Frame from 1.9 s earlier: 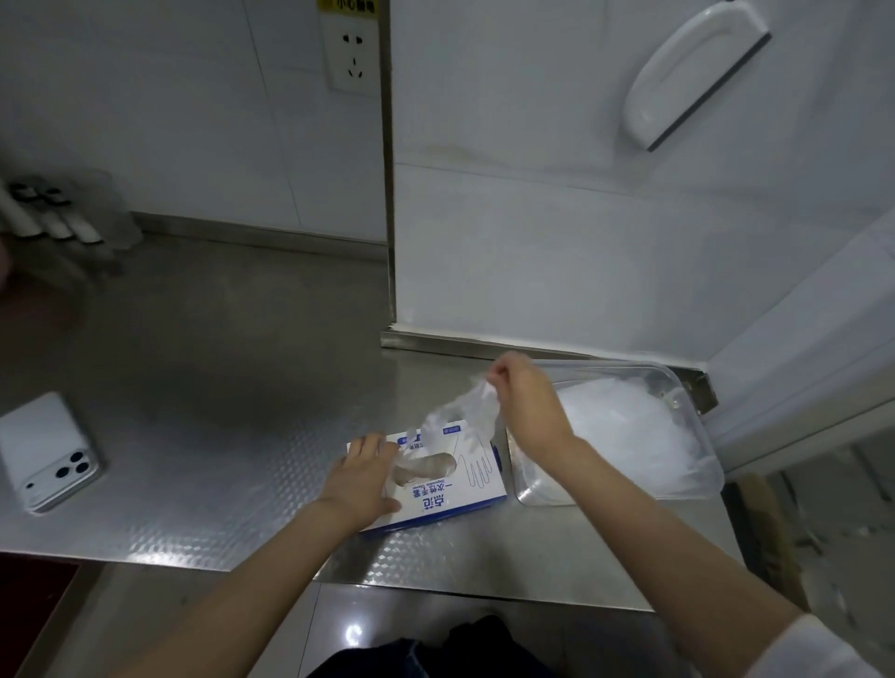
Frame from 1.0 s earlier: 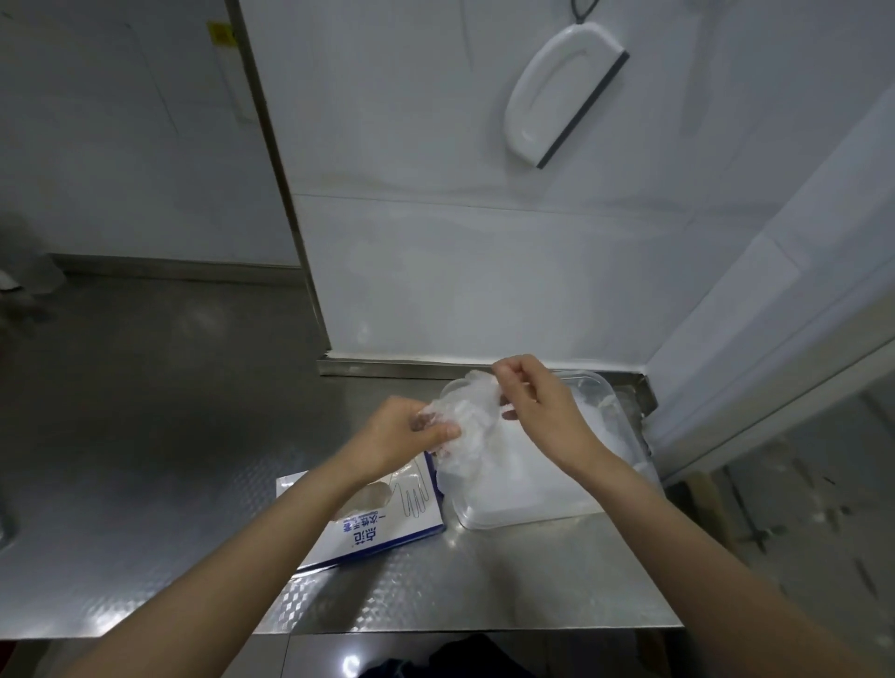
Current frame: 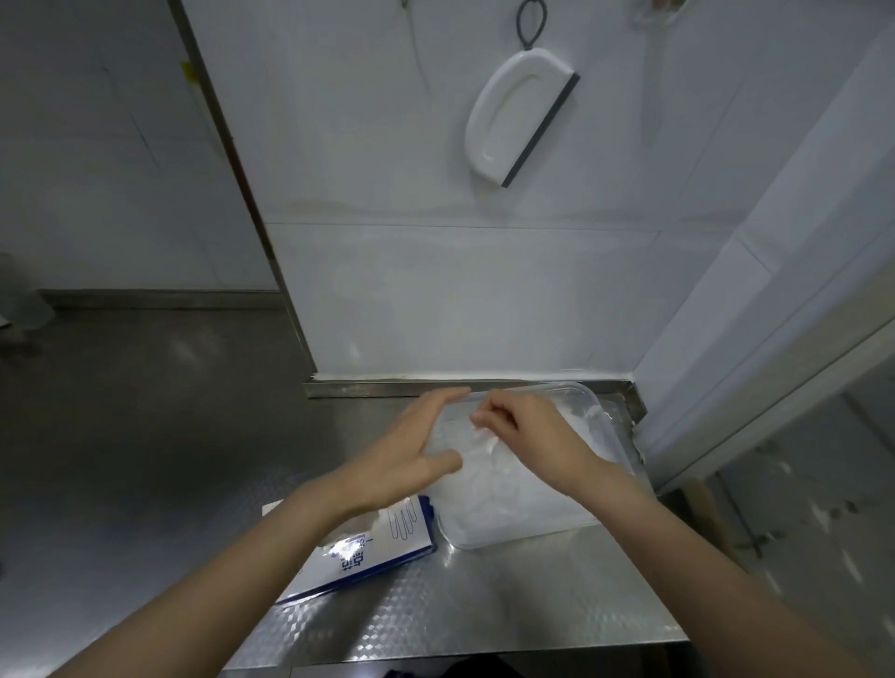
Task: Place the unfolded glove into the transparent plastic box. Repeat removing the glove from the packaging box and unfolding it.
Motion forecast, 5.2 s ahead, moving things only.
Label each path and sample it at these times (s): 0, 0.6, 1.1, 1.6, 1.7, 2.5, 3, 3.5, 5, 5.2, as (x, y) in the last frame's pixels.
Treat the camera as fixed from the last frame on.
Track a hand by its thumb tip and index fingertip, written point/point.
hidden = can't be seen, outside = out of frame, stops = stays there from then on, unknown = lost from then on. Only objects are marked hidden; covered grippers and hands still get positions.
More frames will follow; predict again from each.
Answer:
clear disposable plastic glove: (478, 461) (460, 444) (483, 486) (506, 440) (510, 410) (514, 456) (514, 467) (513, 471) hidden hidden
clear disposable plastic glove: hidden hidden hidden hidden hidden hidden hidden hidden (342, 487) (379, 458)
left hand: (463, 462)/(472, 385) (431, 399)/(435, 409) (502, 427)/(502, 402) (466, 365)/(454, 383) (466, 348)/(466, 364) (456, 462)/(470, 464) (490, 486)/(493, 448) (464, 507)/(488, 450) (322, 571)/(303, 493) (321, 573)/(303, 495)
right hand: (472, 410)/(478, 428) (492, 412)/(492, 426) (506, 413)/(505, 417) (540, 415)/(544, 421) (554, 398)/(571, 409) (567, 481)/(530, 474) (531, 476)/(509, 441) (538, 487)/(513, 441) (358, 459)/(352, 457) (388, 403)/(391, 408)

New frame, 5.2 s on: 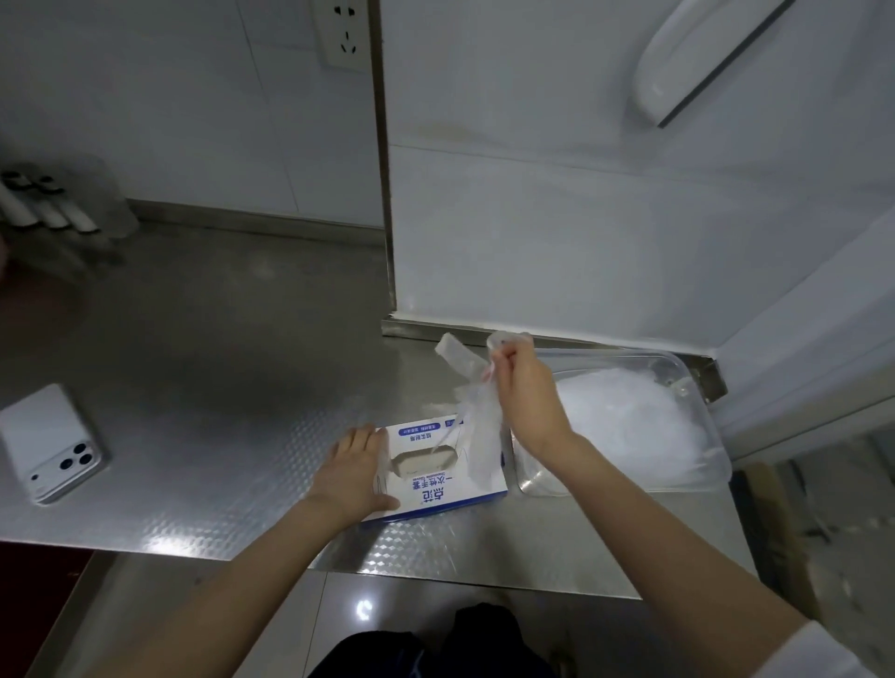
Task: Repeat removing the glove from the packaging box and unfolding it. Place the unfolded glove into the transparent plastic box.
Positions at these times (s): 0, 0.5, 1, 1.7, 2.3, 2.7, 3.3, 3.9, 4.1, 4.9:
clear disposable plastic glove: (478, 398) (507, 405) (535, 399) (548, 370) (559, 377) (552, 390) (595, 438) (583, 429) (580, 423) (621, 386)
left hand: (404, 497)/(386, 424) (501, 414)/(498, 406) (487, 375)/(491, 379) (502, 345)/(510, 348) (550, 367)/(546, 366) (514, 354)/(504, 373) (591, 363)/(588, 363) (566, 338)/(550, 344) (613, 354)/(619, 362) (570, 412)/(575, 411)
right hand: (495, 346)/(492, 351) (526, 353)/(521, 351) (556, 378)/(552, 382) (595, 355)/(608, 338) (579, 352)/(596, 366) (607, 353)/(596, 356) (611, 382)/(617, 358) (649, 372)/(665, 341) (608, 397)/(605, 349) (638, 457)/(620, 429)

